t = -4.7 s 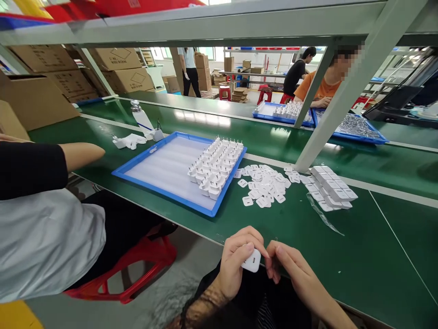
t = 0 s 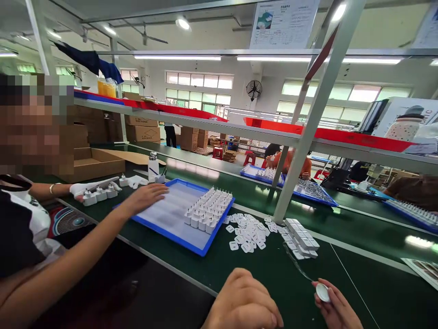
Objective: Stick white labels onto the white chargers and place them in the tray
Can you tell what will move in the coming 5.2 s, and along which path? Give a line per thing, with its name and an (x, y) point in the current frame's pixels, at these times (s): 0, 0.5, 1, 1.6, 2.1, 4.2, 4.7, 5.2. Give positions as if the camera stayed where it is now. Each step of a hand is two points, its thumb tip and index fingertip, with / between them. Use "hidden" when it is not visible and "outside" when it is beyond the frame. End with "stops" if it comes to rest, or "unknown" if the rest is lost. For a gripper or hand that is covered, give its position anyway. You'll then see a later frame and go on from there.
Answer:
clear water bottle with purple label: hidden (304, 317) outside outside outside (279, 327) (291, 322) (278, 303)
white bottle cap: (322, 292) (322, 296) (324, 295) (324, 296) (323, 295) (298, 310) (302, 301) hidden
left hand: outside/(279, 327) (308, 319)/(316, 299) (339, 325)/(341, 309) outside/(367, 325) outside unknown
right hand: (330, 286)/(321, 281) (325, 291)/(318, 282) (329, 291)/(320, 282) (330, 292)/(318, 282) (328, 291)/(317, 282) (282, 303)/(298, 321) (307, 292)/(296, 309) (288, 270)/(300, 297)

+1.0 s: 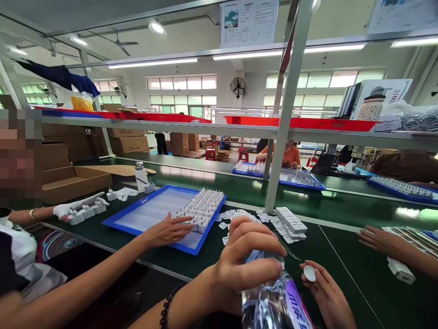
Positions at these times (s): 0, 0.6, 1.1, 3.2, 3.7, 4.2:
clear water bottle with purple label: (271, 294) (291, 305) (299, 310) (262, 307) (266, 300) (262, 286)
white bottle cap: (309, 273) (308, 273) (308, 273) (279, 289) (277, 280) hidden
left hand: (279, 287)/(284, 275) (306, 294)/(299, 283) (314, 303)/(309, 285) unknown
right hand: (312, 268)/(306, 263) (313, 269)/(304, 263) (311, 268)/(304, 262) (265, 286)/(279, 299) (279, 271)/(274, 288) (266, 254)/(279, 277)

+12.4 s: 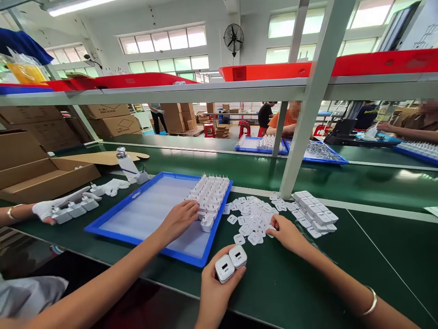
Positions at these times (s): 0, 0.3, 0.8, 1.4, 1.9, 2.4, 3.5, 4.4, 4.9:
pair of white chargers: (231, 262) (229, 268) (252, 269) (259, 267) (257, 268) (258, 269) (256, 270) (257, 272) (255, 268)
white square label: (271, 228) (270, 234) (268, 251) (268, 259) (265, 260) (266, 261) (265, 266) (265, 269) (263, 265)
left hand: (241, 260)/(234, 246) (239, 271)/(234, 250) (263, 276)/(257, 254) (270, 272)/(265, 253) (269, 274)/(264, 254) (269, 274)/(265, 256) (273, 283)/(267, 259) (271, 284)/(265, 260) (269, 278)/(261, 256)
right hand: (270, 230)/(273, 229) (264, 237)/(262, 235) (269, 252)/(265, 248) (271, 258)/(271, 257) (266, 260)/(266, 258) (267, 263)/(274, 253) (265, 271)/(262, 253) (269, 222)/(270, 217) (284, 228)/(287, 227)

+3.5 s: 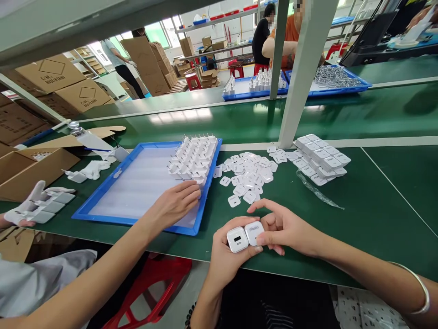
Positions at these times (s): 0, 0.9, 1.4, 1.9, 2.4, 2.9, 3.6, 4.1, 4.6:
pair of white chargers: (246, 237) (247, 237) (245, 234) (237, 232) (241, 236) stops
white square label: (255, 233) (255, 234) (253, 229) (242, 221) (243, 223) (244, 223) stops
white square label: hidden hidden (282, 184) (249, 234) (241, 245) (241, 243) (240, 244) (240, 243) (236, 241)
left hand: (265, 247)/(257, 223) (263, 247)/(255, 224) (260, 241)/(252, 219) (245, 231)/(238, 215) (241, 234)/(237, 219) (241, 235)/(238, 218) (240, 235)/(239, 218) (241, 234)/(240, 218) (249, 232)/(243, 216)
right hand: (253, 240)/(252, 218) (262, 180)/(263, 174) (278, 183)/(282, 183) (249, 236)/(258, 241) (241, 244)/(259, 257) (241, 241)/(258, 260) (238, 244)/(256, 262) (236, 244)/(253, 263) (242, 240)/(248, 277)

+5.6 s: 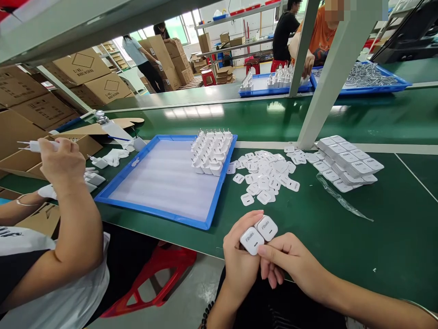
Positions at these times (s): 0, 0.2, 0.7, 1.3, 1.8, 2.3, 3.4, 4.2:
white square label: (252, 240) (249, 239) (250, 239) (251, 241) (252, 244) (252, 242) (261, 248) hidden
left hand: (262, 237)/(264, 220) (263, 237)/(263, 217) (264, 237)/(263, 218) (264, 237)/(264, 219) (265, 238)/(265, 221) (265, 238)/(266, 221) (264, 242)/(272, 226) (211, 177)/(207, 177)
right hand: (253, 245)/(263, 284) (256, 244)/(263, 281) (257, 244)/(263, 282) (259, 244)/(264, 282) (260, 249)/(264, 287) (261, 243)/(264, 285) (244, 259)/(269, 286) (254, 274)/(258, 282)

